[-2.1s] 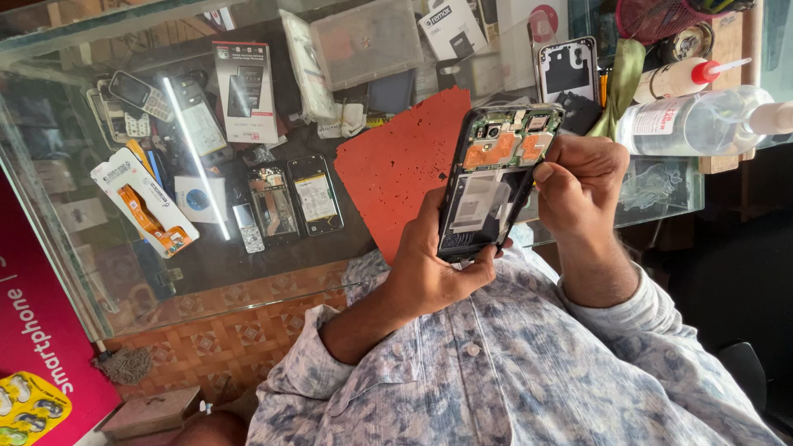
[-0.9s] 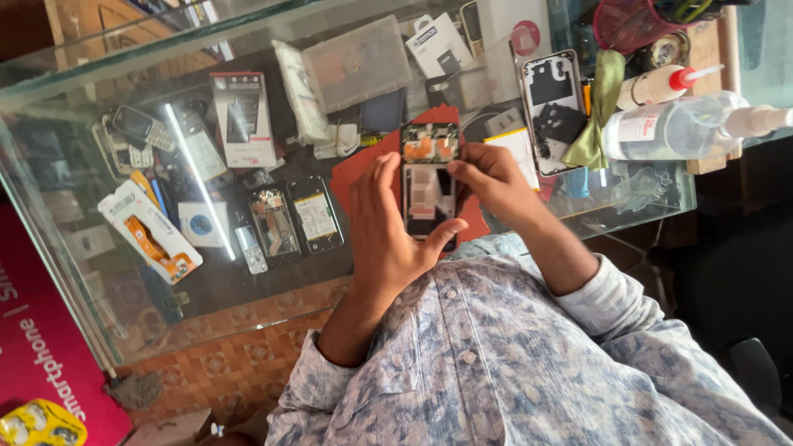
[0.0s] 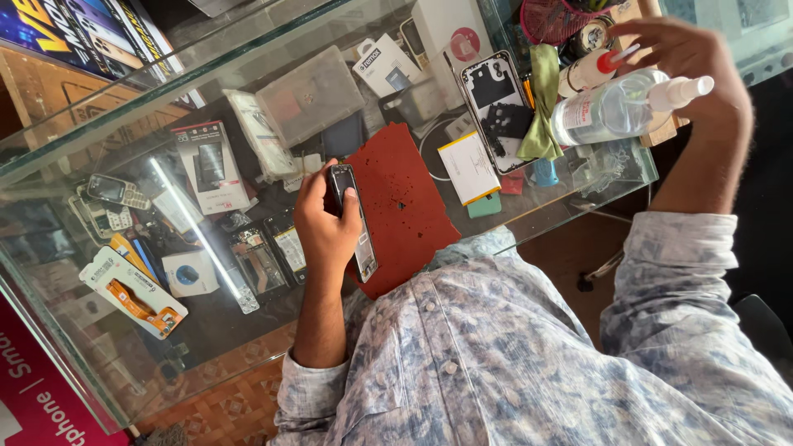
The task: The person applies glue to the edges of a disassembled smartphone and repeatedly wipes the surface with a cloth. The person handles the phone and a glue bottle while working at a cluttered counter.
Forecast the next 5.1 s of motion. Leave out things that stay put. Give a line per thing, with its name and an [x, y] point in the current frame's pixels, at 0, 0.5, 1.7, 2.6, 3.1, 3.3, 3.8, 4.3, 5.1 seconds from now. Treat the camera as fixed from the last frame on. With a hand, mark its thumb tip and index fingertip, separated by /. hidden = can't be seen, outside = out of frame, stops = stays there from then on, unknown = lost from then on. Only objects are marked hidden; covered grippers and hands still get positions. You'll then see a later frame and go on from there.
disassembled smartphone frame: [353, 223] [351, 219] [354, 220] [348, 219] [351, 216] [345, 214] [327, 200] [329, 198] [333, 198]
small glue bottle with red cap: [591, 69] [635, 29] hidden [392, 176] [398, 185] [407, 202] [433, 241] [425, 257] [428, 261]
left hand: [347, 189]/[336, 163] [343, 186]/[334, 166] [340, 191]/[327, 169] [337, 190]/[330, 175] [337, 190]/[328, 169] [331, 187]/[314, 163] [312, 186]/[287, 161] [315, 186]/[289, 161] [318, 186]/[294, 159]
right hand: [635, 75]/[629, 35] [648, 41]/[649, 24] [627, 100]/[665, 58] [396, 190]/[386, 154] [401, 199]/[392, 163] [412, 217]/[399, 181] [435, 253]/[422, 219] [430, 270]/[415, 235] [433, 273]/[417, 239]

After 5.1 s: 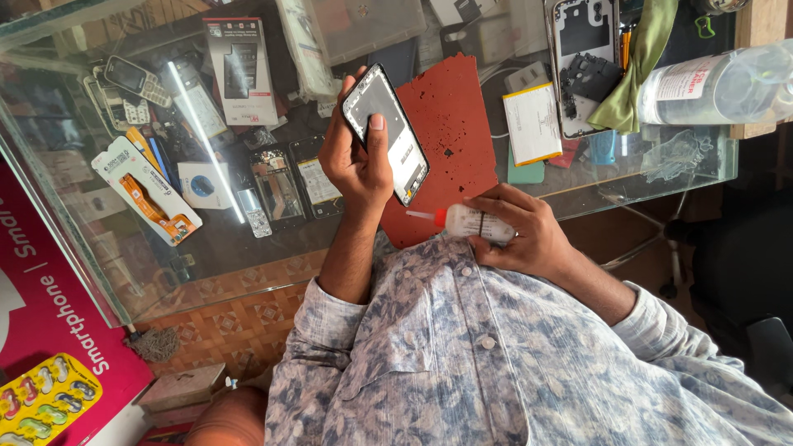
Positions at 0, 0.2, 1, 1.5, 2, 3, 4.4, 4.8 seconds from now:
disassembled smartphone frame: [387, 134] [388, 133] [402, 152] [404, 152] [405, 152] [407, 146] stops
small glue bottle with red cap: [477, 223] [490, 200] [630, 105] [727, 40] stops
left hand: [373, 117]/[351, 80] [376, 116]/[353, 78] [397, 116]/[386, 84] stops
right hand: [477, 237]/[469, 197] [486, 215]/[486, 175] [744, 86]/outside [785, 33]/outside outside [619, 129]/[633, 101] [417, 95]/[415, 81] [420, 92]/[428, 93]

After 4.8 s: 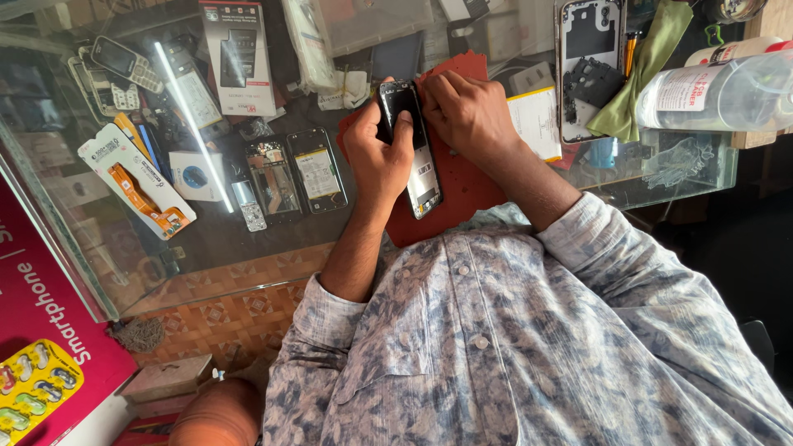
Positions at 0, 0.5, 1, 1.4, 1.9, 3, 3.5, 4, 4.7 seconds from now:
left hand: [403, 115]/[396, 84] [407, 110]/[396, 76] [406, 109]/[399, 79] [405, 109]/[397, 75] [407, 108]/[409, 107] [407, 113]/[388, 68] stops
right hand: [427, 94]/[436, 95] [429, 90]/[422, 79] [428, 94]/[427, 89] [432, 115]/[427, 108] [449, 162]/[446, 155] [437, 82]/[437, 73] [422, 83]/[427, 74] [423, 84]/[427, 78] [430, 85]/[433, 83]

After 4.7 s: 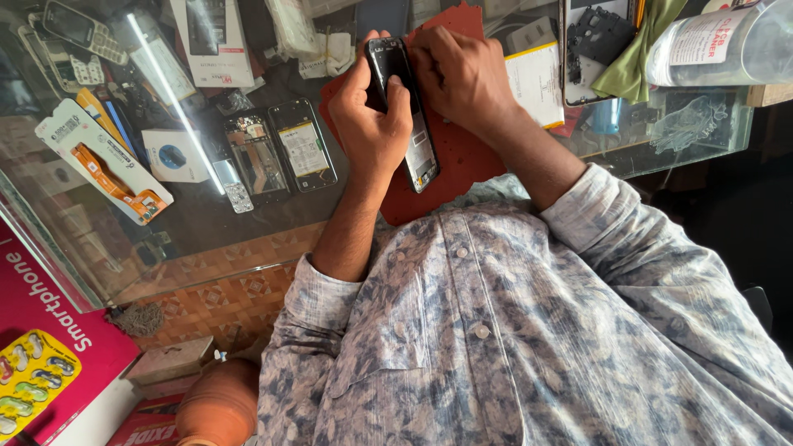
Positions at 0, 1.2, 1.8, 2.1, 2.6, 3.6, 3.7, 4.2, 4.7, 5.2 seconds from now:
right hand: [418, 50]/[421, 48] [425, 80]/[428, 72] [446, 150]/[448, 146] [453, 172]/[451, 167] [461, 121]/[469, 122] [411, 45]/[415, 38] [412, 48]/[418, 41] [418, 64]/[426, 59] [431, 127]/[442, 121] [452, 179]/[455, 174]

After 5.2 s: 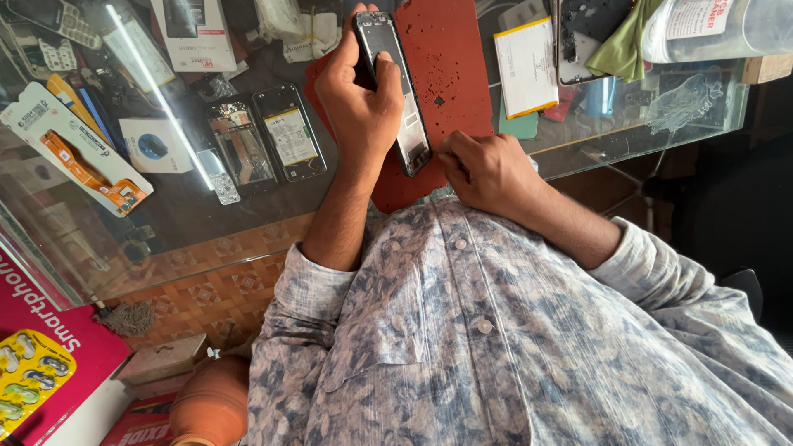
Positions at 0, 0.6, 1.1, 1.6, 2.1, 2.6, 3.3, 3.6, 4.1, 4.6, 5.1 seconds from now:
left hand: [381, 58]/[359, 8] [383, 55]/[364, 8] [382, 56]/[363, 7] [380, 55]/[364, 6] [382, 54]/[362, 7] [381, 59]/[362, 8] [383, 59]/[360, 9] [383, 56]/[368, 14] [379, 62]/[367, 22] stops
right hand: [446, 160]/[449, 154] [412, 18]/[415, 10] [400, 16]/[412, 16] [400, 16]/[408, 13] [407, 35]/[417, 27] [427, 99]/[440, 95] [461, 137]/[466, 133] [427, 46]/[435, 36] [399, 26]/[406, 21] [402, 38]/[405, 20] [406, 57]/[420, 53]

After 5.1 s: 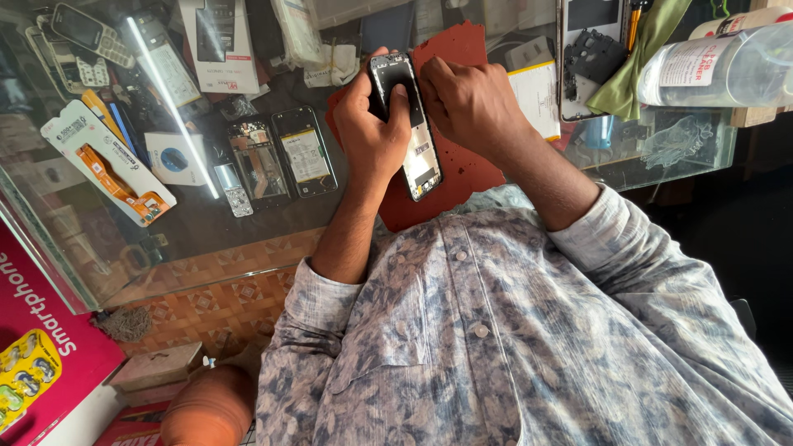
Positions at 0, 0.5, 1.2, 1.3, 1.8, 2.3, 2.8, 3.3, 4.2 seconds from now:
right hand: [423, 85]/[436, 83] [443, 151]/[453, 148] [449, 88]/[455, 71] [434, 67]/[441, 59] [424, 60]/[429, 54] [423, 70]/[436, 59] [452, 150]/[455, 142] [454, 82]/[461, 79] [424, 66]/[439, 58]

